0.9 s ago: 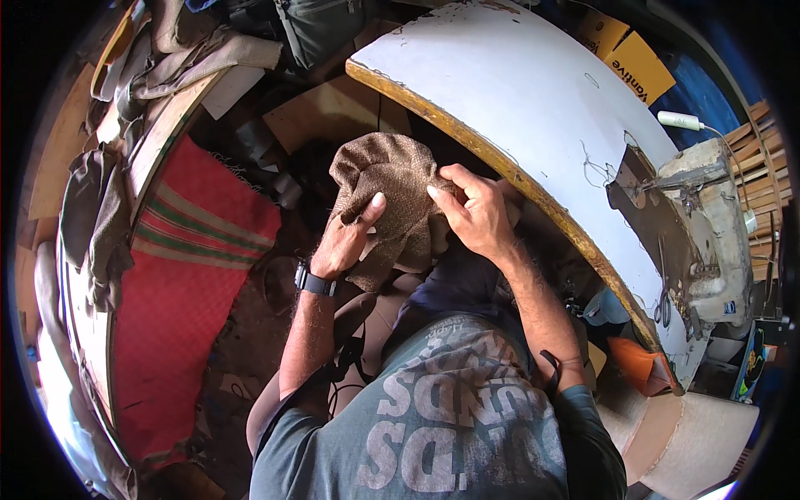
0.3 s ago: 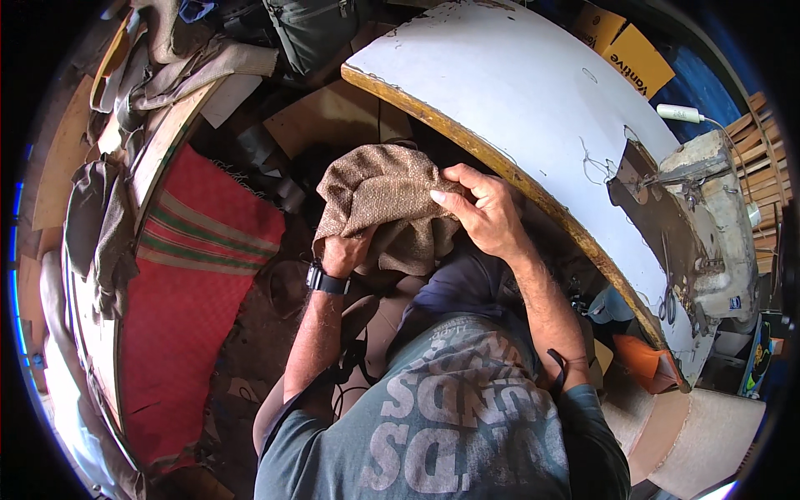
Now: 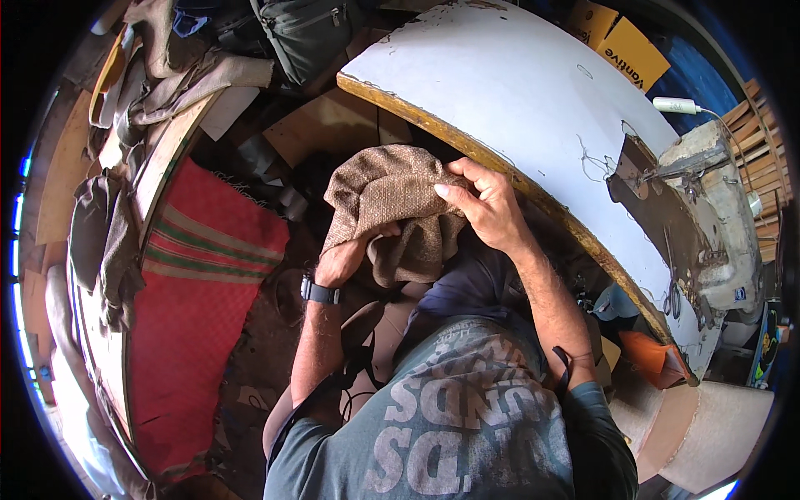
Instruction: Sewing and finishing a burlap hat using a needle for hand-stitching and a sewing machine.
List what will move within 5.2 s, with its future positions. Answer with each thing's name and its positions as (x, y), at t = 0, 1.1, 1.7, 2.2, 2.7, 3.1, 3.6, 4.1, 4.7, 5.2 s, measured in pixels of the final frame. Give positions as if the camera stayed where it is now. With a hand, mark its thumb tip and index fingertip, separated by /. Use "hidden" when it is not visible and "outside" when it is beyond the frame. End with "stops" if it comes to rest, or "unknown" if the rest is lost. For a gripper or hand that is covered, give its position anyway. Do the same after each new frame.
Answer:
brown burlap hat: (394, 206) (388, 210) (396, 205) (398, 218) (402, 220) (402, 215) (401, 207) (400, 210) (404, 205) (421, 226)
left hand: (383, 220)/(388, 205) (374, 205)/(376, 179) (363, 203)/(383, 182) (347, 195)/(369, 178) (321, 192)/(378, 181) (336, 198)/(366, 179) (319, 200)/(347, 179) (313, 200)/(342, 179) (363, 219)/(378, 214) (451, 261)/(460, 248)
right hand: (438, 190)/(437, 182) (435, 205)/(436, 196) (402, 255)/(430, 225) (454, 246)/(463, 248) (457, 251)/(467, 256) (450, 254)/(459, 260) (432, 260)/(446, 266) (439, 257)/(449, 253) (440, 253)/(450, 249) (451, 272)/(462, 240)

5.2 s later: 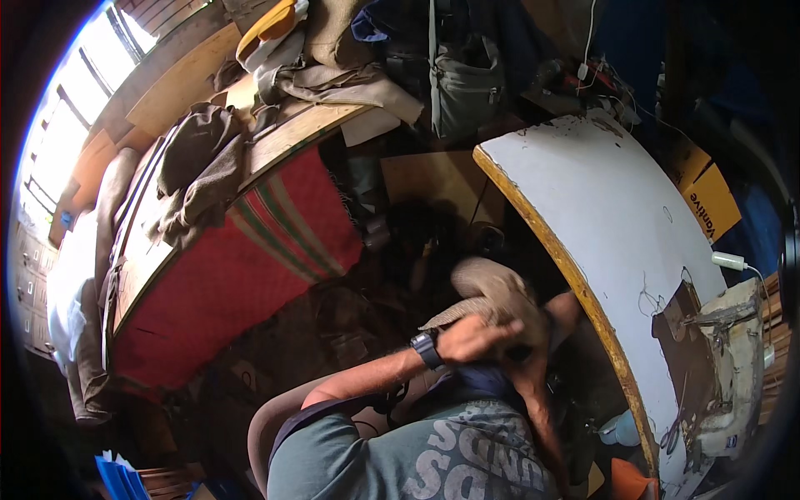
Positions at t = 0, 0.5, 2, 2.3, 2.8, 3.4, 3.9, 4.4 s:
brown burlap hat: (498, 300) (550, 320) (462, 208) (522, 240) (475, 218) (268, 130) (348, 134) hidden
left hand: (512, 338)/(522, 331) (514, 393)/(519, 371) (553, 149)/(562, 123) (612, 204)/(624, 174) (455, 276)/(448, 232) (214, 133)/(211, 124) (422, 334)/(423, 330) (446, 305)/(431, 287)
right hand: (500, 350)/(521, 327) (581, 399)/(598, 377) (469, 403)/(468, 368) (374, 475)/(343, 417) (490, 487)/(471, 461) (525, 329)/(532, 297) (580, 271)/(599, 228) (577, 278)/(601, 234)

